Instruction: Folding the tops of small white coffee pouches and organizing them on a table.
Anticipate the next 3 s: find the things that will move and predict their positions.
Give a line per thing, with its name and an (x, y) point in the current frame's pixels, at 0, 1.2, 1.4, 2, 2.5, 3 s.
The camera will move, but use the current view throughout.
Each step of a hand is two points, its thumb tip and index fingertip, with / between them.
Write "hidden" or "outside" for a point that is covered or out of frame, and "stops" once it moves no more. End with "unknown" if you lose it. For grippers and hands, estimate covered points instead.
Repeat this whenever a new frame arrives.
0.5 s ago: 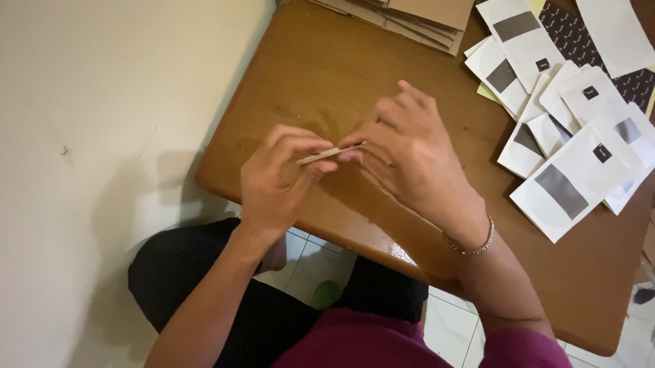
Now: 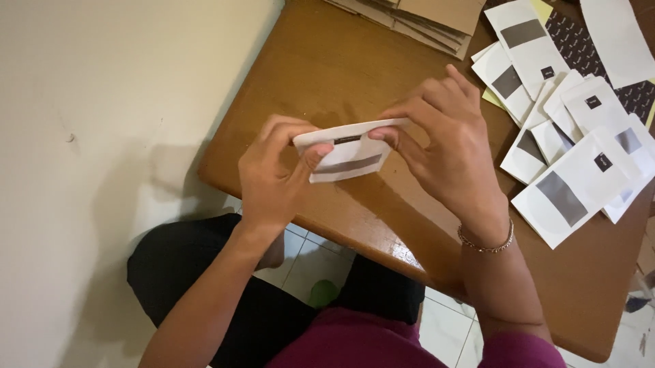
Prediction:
left hand: (327, 142)/(319, 136) (335, 151)/(333, 151) (326, 141)/(327, 143) (332, 145)/(329, 143) (319, 140)/(317, 141) (314, 138)/(321, 143)
right hand: (371, 132)/(387, 120) (367, 140)/(370, 126) (379, 120)/(382, 112) (353, 141)/(358, 124) (346, 143)/(354, 109) (362, 114)/(366, 86)

